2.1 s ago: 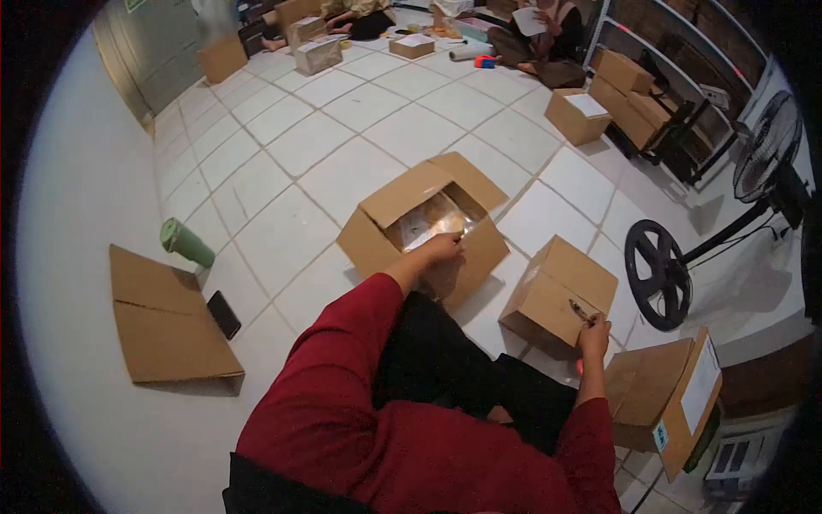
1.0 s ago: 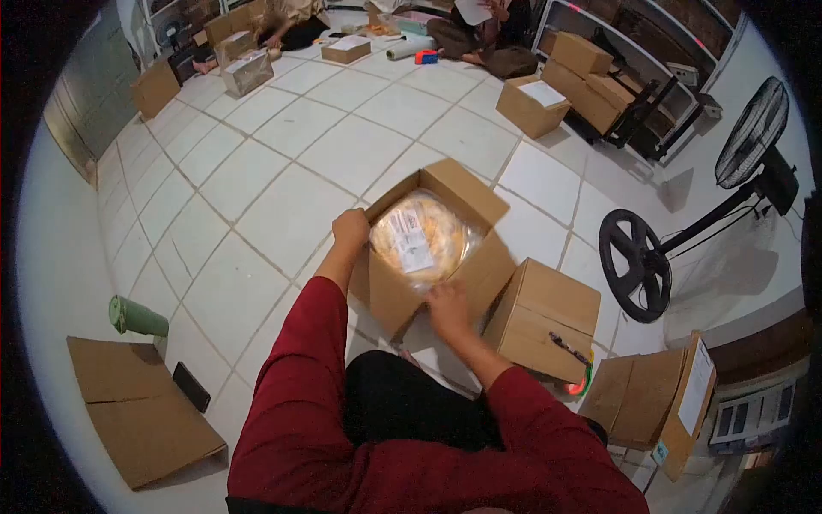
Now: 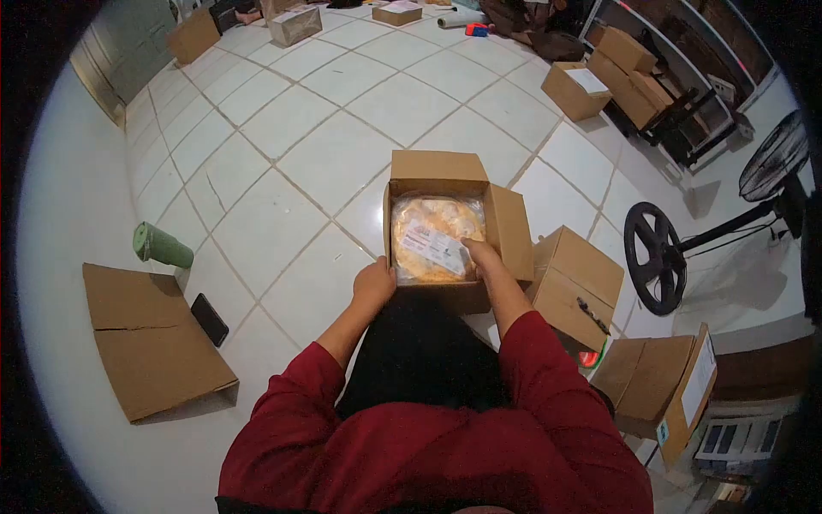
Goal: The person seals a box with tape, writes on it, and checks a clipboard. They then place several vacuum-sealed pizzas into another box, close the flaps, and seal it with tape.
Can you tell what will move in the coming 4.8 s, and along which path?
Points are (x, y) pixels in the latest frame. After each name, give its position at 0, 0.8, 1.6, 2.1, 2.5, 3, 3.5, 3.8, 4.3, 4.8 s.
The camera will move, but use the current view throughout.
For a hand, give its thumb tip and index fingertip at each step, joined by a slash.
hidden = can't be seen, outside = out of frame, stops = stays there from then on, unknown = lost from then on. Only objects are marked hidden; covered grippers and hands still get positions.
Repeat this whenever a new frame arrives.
sealed pepperoni pizza: (439, 238) (466, 191) (533, 322) (456, 337) (402, 364) (404, 364) (408, 358) stops
sealed pepperoni pizza: hidden hidden (398, 355) (363, 369) hidden hidden hidden hidden hidden hidden
sealed salmon pizzas: hidden hidden (451, 307) (451, 307) (451, 307) (445, 248) (436, 240) stops
left hand: (393, 269)/(383, 268) (358, 245)/(357, 238) (352, 342)/(357, 321) (340, 336)/(367, 333) (359, 365)/(354, 337) (355, 356)/(359, 338) (359, 347)/(371, 336) stops
right hand: (457, 240)/(463, 247) (507, 209)/(512, 193) (581, 360)/(579, 341) (524, 384)/(520, 362) (453, 400)/(463, 368) (469, 237)/(465, 243) (456, 250)/(469, 256) (456, 251)/(464, 254) (454, 251)/(460, 248) (455, 248)/(458, 251)

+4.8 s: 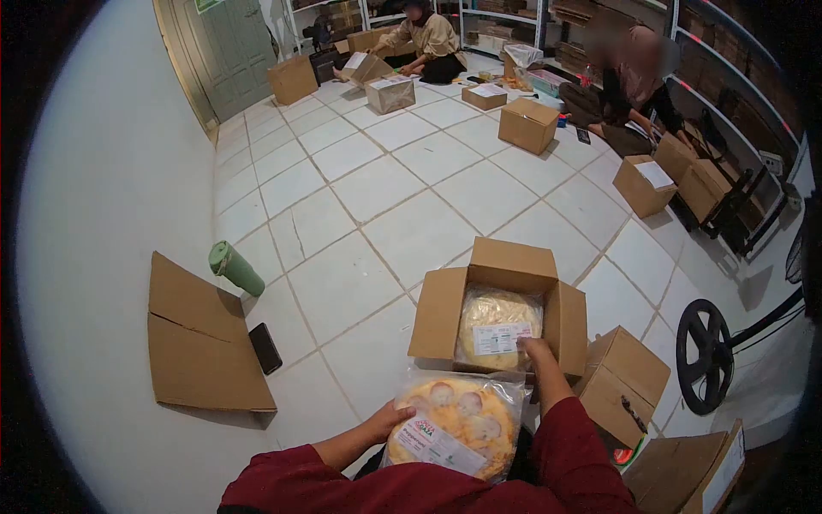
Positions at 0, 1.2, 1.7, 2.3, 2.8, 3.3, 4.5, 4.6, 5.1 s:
sealed salmon pizzas: (500, 328) (501, 326) (534, 323) (617, 349) (416, 474) (428, 426) (437, 416) (439, 415) (435, 421)
sealed pale cheese pizza: hidden hidden hidden (493, 350) (493, 350) (501, 331) (586, 305) (579, 307) (567, 316)
left hand: (414, 410)/(424, 401) (415, 409)/(425, 401) (416, 410)/(424, 398) (408, 419)/(411, 395) (362, 397)/(400, 404) (376, 384)/(396, 389) stops
right hand: (516, 338)/(518, 341) (525, 321)/(517, 329) (553, 322)/(559, 311) (636, 342)/(646, 320) (477, 467)/(490, 438) (526, 327)/(527, 335) (607, 309)/(617, 293) (601, 311)/(611, 297) (584, 321)/(596, 306)

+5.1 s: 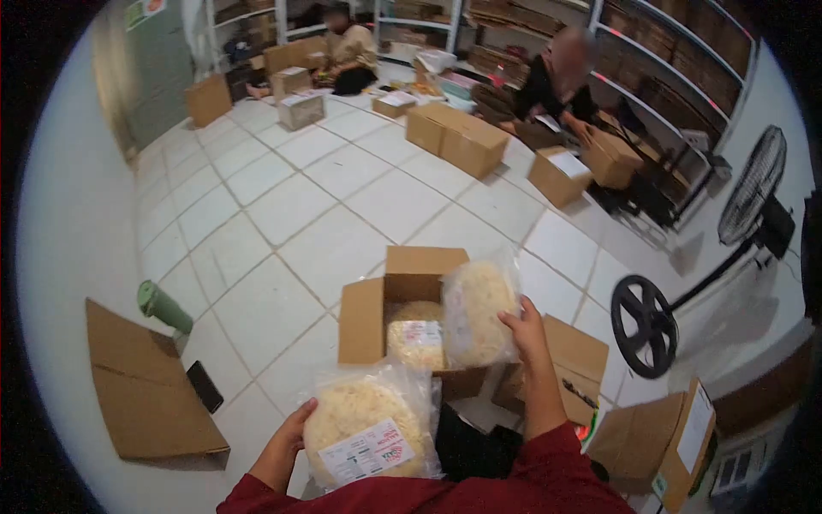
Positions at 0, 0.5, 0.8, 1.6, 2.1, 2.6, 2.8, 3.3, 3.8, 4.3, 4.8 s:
sealed salmon pizzas: (366, 429) (366, 431) (366, 433) (381, 467) hidden hidden hidden hidden hidden hidden hidden
sealed pale cheese pizza: (482, 311) (483, 320) (485, 321) (408, 401) (390, 443) (393, 447) (392, 447) (391, 437) (392, 447) stops
right hand: (500, 313)/(511, 297) (496, 325)/(508, 308) (498, 330)/(515, 311) (483, 426)/(480, 392) (445, 457)/(445, 435) (447, 461)/(446, 439) (447, 464)/(446, 443) unknown

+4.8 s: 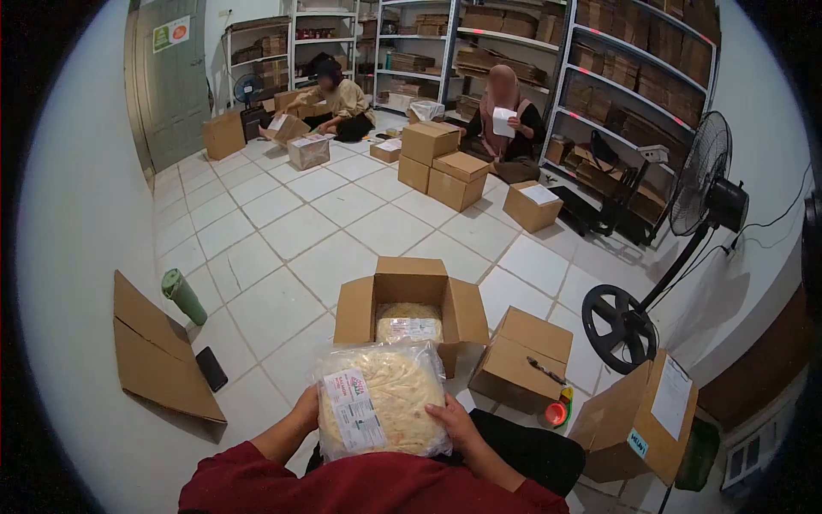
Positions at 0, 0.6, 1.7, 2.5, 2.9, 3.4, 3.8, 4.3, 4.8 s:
sealed pale cheese pizza: (381, 401) (381, 401) (387, 399) (380, 400) (379, 403) (493, 334) (428, 303) (386, 317) (386, 317)
left hand: (333, 379)/(345, 381) (333, 382)/(344, 384) (335, 377)/(349, 381) (318, 370)/(343, 375) (316, 371)/(340, 375) (317, 369)/(338, 375) (319, 367)/(338, 375) (316, 364)/(338, 375) (338, 402)/(341, 386)
right hand: (428, 406)/(426, 394) (428, 406)/(425, 394) (425, 412)/(428, 392) (420, 411)/(420, 397) (421, 411)/(422, 397) (526, 346)/(536, 332) (469, 296)/(480, 298) (419, 415)/(435, 391) (444, 409)/(440, 401)

